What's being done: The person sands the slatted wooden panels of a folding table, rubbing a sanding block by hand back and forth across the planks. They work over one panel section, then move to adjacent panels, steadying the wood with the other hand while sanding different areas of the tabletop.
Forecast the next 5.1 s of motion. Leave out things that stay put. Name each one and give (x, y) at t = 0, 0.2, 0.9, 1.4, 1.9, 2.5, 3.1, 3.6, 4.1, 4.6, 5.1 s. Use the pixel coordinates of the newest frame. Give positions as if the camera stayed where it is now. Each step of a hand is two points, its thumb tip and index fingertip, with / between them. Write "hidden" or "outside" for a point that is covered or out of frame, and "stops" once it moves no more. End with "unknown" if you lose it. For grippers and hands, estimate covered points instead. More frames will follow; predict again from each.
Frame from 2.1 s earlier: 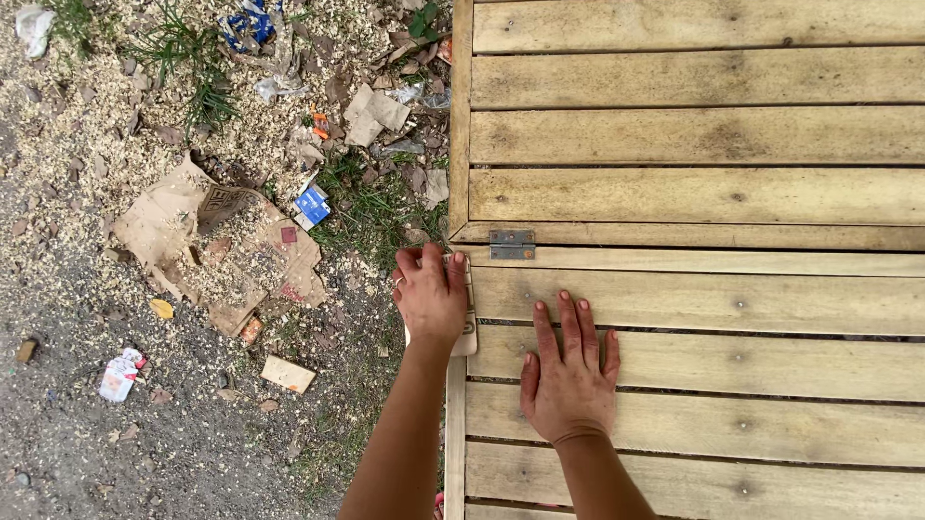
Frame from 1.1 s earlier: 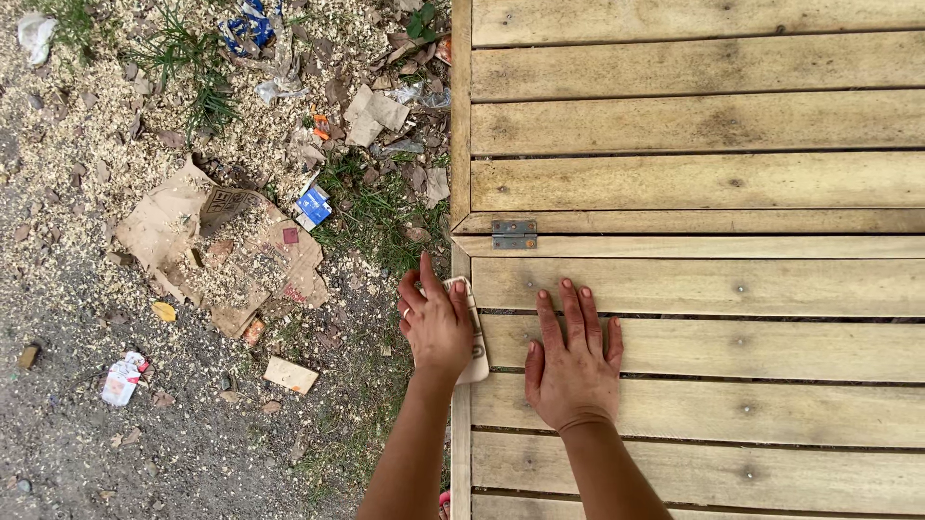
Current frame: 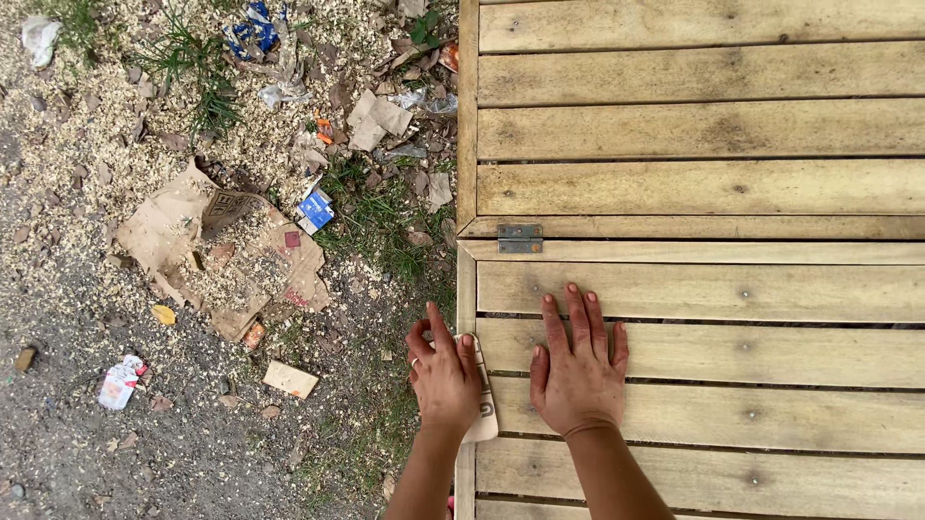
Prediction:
folded tan sandpaper with printed lettering: (473, 390) (469, 295) (472, 384) (474, 398) (476, 383) (474, 305) (478, 317) (465, 372) (381, 331) (373, 317) (353, 348)
left hand: (465, 326)/(426, 296) (460, 257)/(423, 234) (459, 323)/(422, 299) (457, 328)/(423, 303) (458, 319)/(422, 297) (464, 270)/(427, 249) (468, 263)/(431, 238) (454, 313)/(431, 317) (352, 274)/(365, 290) (377, 270)/(361, 293) (326, 316)/(328, 338)
right hand: (541, 351)/(549, 297) (541, 349)/(550, 297) (540, 351)/(549, 297) (540, 352)/(547, 299) (540, 351)/(549, 299) (541, 350)/(549, 298) (544, 353)/(552, 299) (552, 367)/(559, 314) (549, 369)/(558, 316) (546, 370)/(555, 319) (543, 359)/(551, 306)

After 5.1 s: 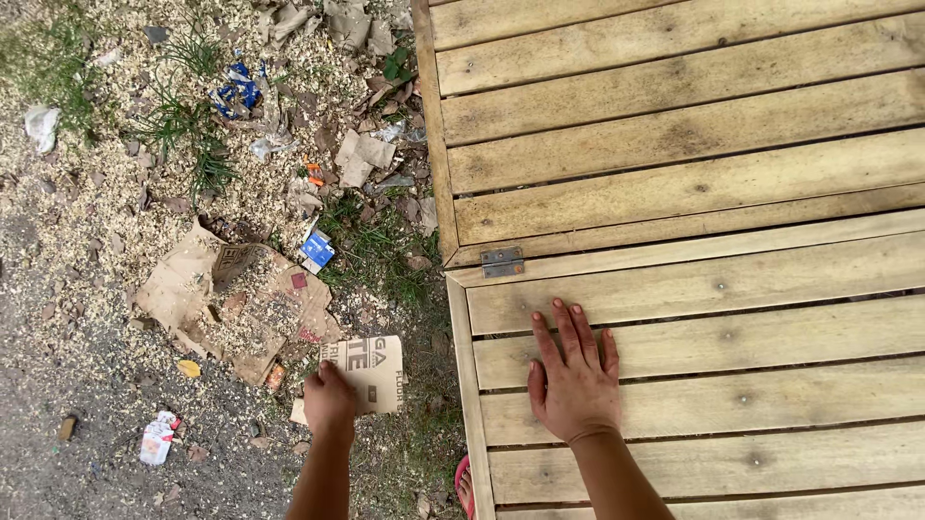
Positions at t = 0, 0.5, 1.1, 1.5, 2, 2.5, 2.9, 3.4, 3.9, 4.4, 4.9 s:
folded tan sandpaper with printed lettering: (361, 376) (554, 344) (580, 302) (544, 303) (569, 294) (615, 295) (582, 300) (629, 322) (656, 318) (757, 305) (793, 312)
left hand: (331, 349)/(336, 369) (505, 338)/(502, 338) (471, 337)/(470, 348) (477, 340)/(476, 347) (473, 339)/(473, 346) (472, 340)/(472, 342) (471, 344)/(474, 346) (468, 342)/(472, 343) (464, 340)/(469, 342) (462, 346)/(465, 347) (458, 355)/(463, 362)
right hand: (537, 363)/(538, 312) (573, 363)/(548, 311) (572, 318)/(542, 291) (542, 311)/(518, 292) (555, 303)/(536, 289) (593, 305)/(576, 292) (583, 311)/(568, 292) (616, 327)/(600, 312) (628, 324)/(613, 307) (705, 314)/(690, 292) (725, 326)/(726, 290)

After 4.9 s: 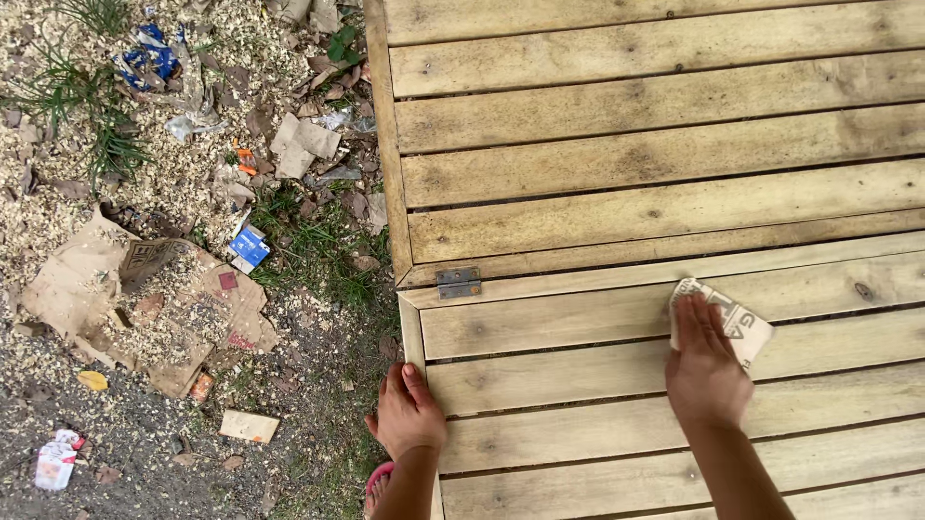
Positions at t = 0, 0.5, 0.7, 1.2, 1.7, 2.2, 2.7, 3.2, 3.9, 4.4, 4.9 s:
folded tan sandpaper with printed lettering: (718, 326) (609, 409) (475, 437) (445, 448) (465, 450) (442, 464) (375, 477) (413, 438) (408, 438) (395, 473) (406, 436)
left hand: (408, 365)/(413, 370) (424, 381)/(400, 351) (441, 327)/(439, 281) (472, 288)/(513, 277) (460, 308)/(499, 290) (452, 314)/(491, 297) stops
right hand: (660, 336)/(662, 304) (550, 399)/(566, 357) (441, 422)/(482, 380) (433, 416)/(471, 382) (420, 419)/(464, 396) (415, 430)/(459, 408) (381, 435)/(430, 414) (388, 406)/(434, 387) (373, 416)/(412, 384) (388, 421)/(429, 398) (390, 423)/(429, 394)

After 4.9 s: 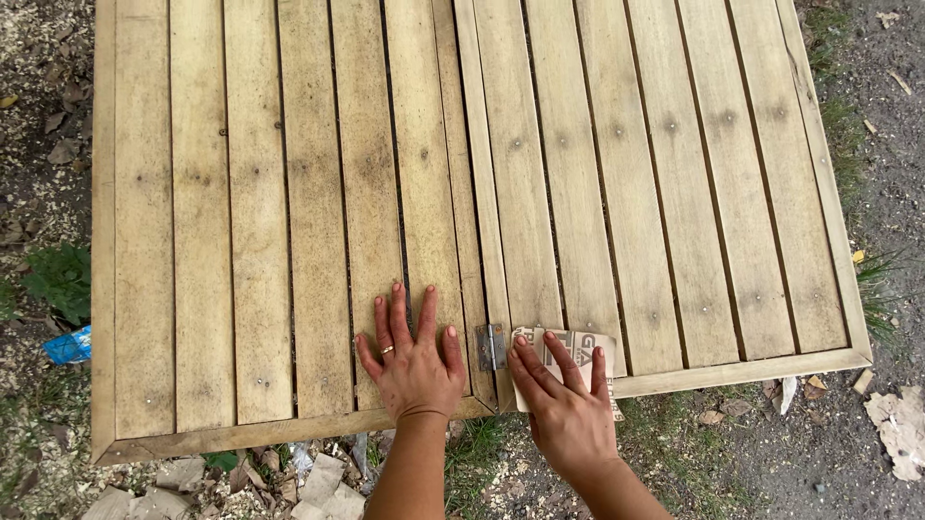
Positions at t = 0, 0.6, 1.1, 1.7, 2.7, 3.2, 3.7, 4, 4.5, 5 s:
folded tan sandpaper with printed lettering: (564, 371) (610, 313) (618, 396) (613, 316) (638, 366) (636, 358) (620, 360) (612, 357) (620, 395) (624, 293)
left hand: (447, 327)/(432, 288) (444, 328)/(428, 289) (443, 330)/(425, 290) (436, 323)/(419, 284) (508, 308)/(487, 266) (508, 309)/(485, 268) stops
right hand: (553, 388)/(522, 347) (571, 335)/(555, 290) (589, 396)/(558, 349) (604, 352)/(552, 307) (610, 363)/(571, 317) (605, 372)/(577, 325) (594, 390)/(569, 339) (585, 392)/(562, 345) (586, 394)/(554, 357) (595, 321)/(571, 279)

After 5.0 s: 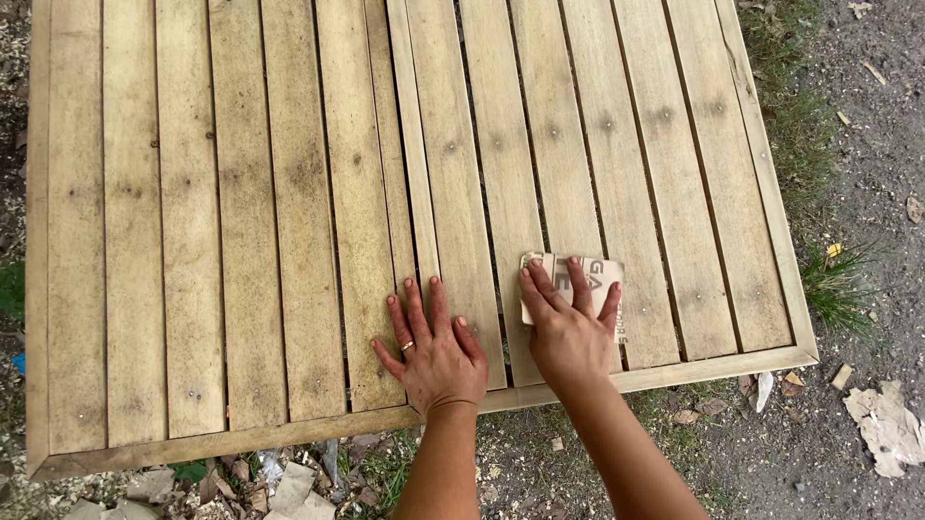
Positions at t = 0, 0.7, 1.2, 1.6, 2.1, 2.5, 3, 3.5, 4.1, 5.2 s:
folded tan sandpaper with printed lettering: (572, 295) (556, 294) (599, 284) (601, 260) (623, 268) (656, 379) (649, 394) (607, 363) (603, 322) (673, 354)
left hand: (456, 319)/(434, 279) (452, 320)/(429, 279) (451, 323)/(429, 282) (457, 324)/(435, 284) (455, 314)/(433, 276) (524, 311)/(508, 267) (525, 309)/(519, 266) (526, 310)/(509, 272) (527, 304)/(511, 265) (556, 310)/(548, 261)
right hand: (545, 324)/(519, 282) (539, 328)/(510, 288) (568, 319)/(547, 277) (576, 297)/(551, 257) (594, 290)/(568, 255) (623, 398)/(594, 347) (616, 398)/(581, 348) (574, 377)/(546, 341) (584, 363)/(558, 316) (642, 368)/(612, 319)

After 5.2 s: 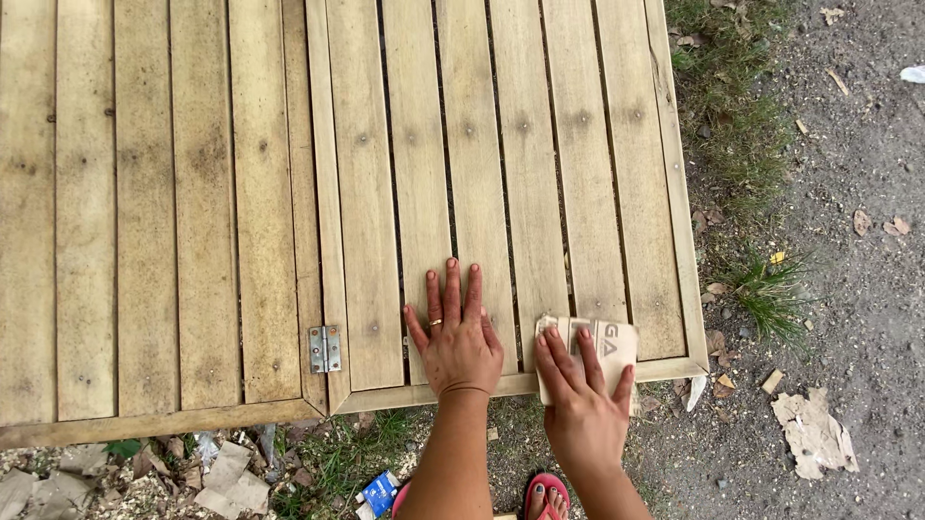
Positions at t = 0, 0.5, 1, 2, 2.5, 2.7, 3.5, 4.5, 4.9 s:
folded tan sandpaper with printed lettering: (587, 363) (603, 355) (599, 344) (610, 256) (619, 313) (624, 336) (661, 324) (662, 289) (638, 243)
left hand: (481, 312)/(476, 264) (486, 307)/(474, 265) (485, 307)/(474, 266) (521, 295)/(517, 246) (514, 311)/(513, 252) (531, 291)/(519, 246) (543, 291)/(526, 248) (558, 304)/(550, 255) (552, 311)/(542, 259)
right hand: (558, 374)/(533, 325) (576, 376)/(548, 320) (578, 357)/(545, 309) (585, 292)/(562, 247) (584, 334)/(562, 302) (601, 350)/(573, 315) (629, 341)/(605, 300) (631, 321)/(613, 276) (611, 284)/(593, 244)

